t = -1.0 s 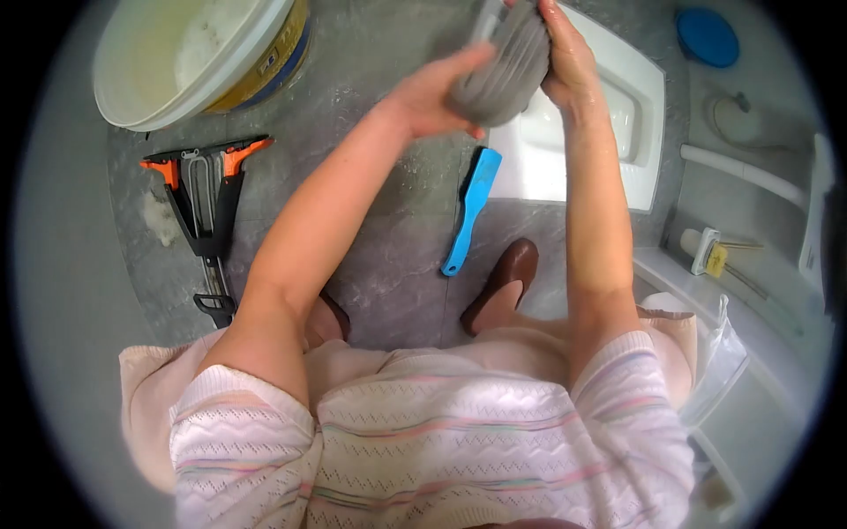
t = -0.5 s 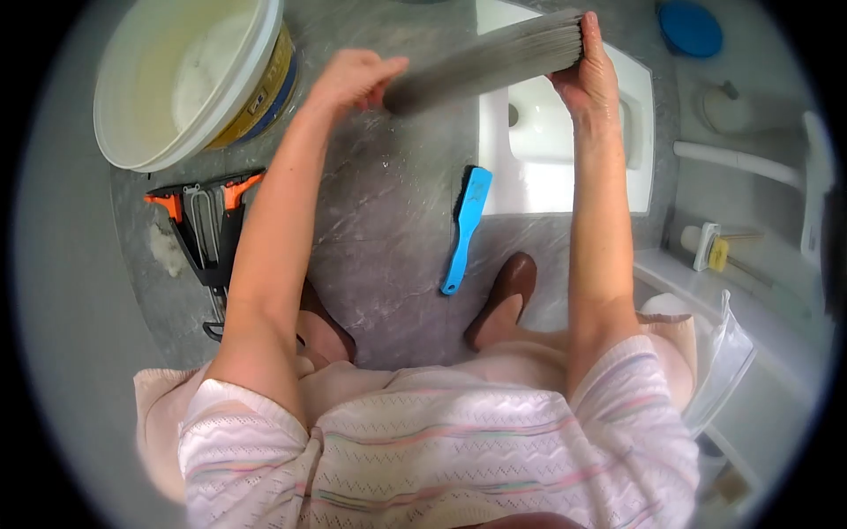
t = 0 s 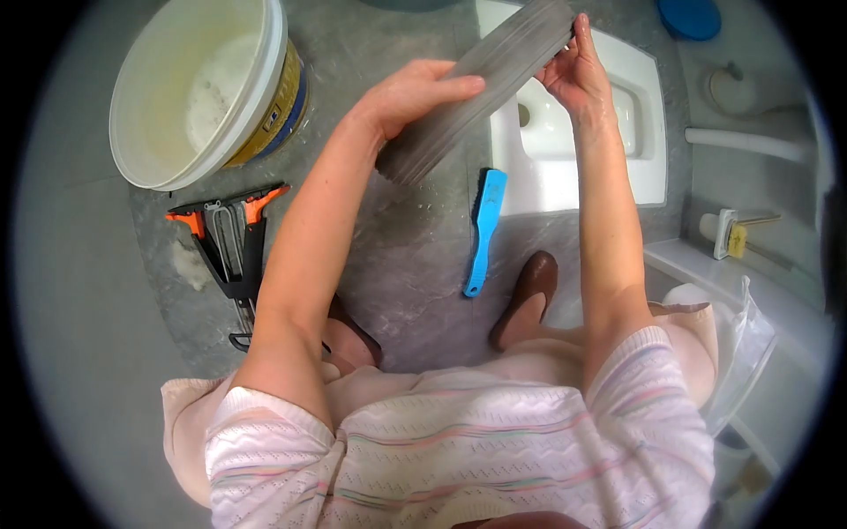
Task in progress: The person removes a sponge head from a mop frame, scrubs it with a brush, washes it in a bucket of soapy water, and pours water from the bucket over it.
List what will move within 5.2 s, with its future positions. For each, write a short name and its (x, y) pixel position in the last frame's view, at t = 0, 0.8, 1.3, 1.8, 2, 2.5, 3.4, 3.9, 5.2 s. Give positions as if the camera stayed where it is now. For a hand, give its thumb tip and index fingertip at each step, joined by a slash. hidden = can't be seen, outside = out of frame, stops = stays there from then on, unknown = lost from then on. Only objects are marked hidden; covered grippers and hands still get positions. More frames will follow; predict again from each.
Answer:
gray sponge mop head: (476, 90) (483, 76) (476, 65) (454, 80) (415, 101) (447, 116) (454, 122) (484, 110) (461, 120)
white bucket with yellow label: (206, 90) (206, 90) (206, 90) (206, 90) (206, 90) (206, 90) (370, 55) (363, 47) (379, 55)
left hand: (484, 84)/(480, 90) (445, 53)/(483, 89) (438, 83)/(465, 65) (486, 62)/(461, 79) (391, 31)/(368, 31) (113, 96)/(99, 98) outside outside outside
right hand: (582, 17)/(548, 17) (575, 14)/outside (548, 55)/outside (498, 30)/(466, 31) (477, 35)/(440, 43) (473, 71)/(454, 85) (476, 70)/(465, 83) (505, 67)/(488, 73) (479, 100)/(471, 104)

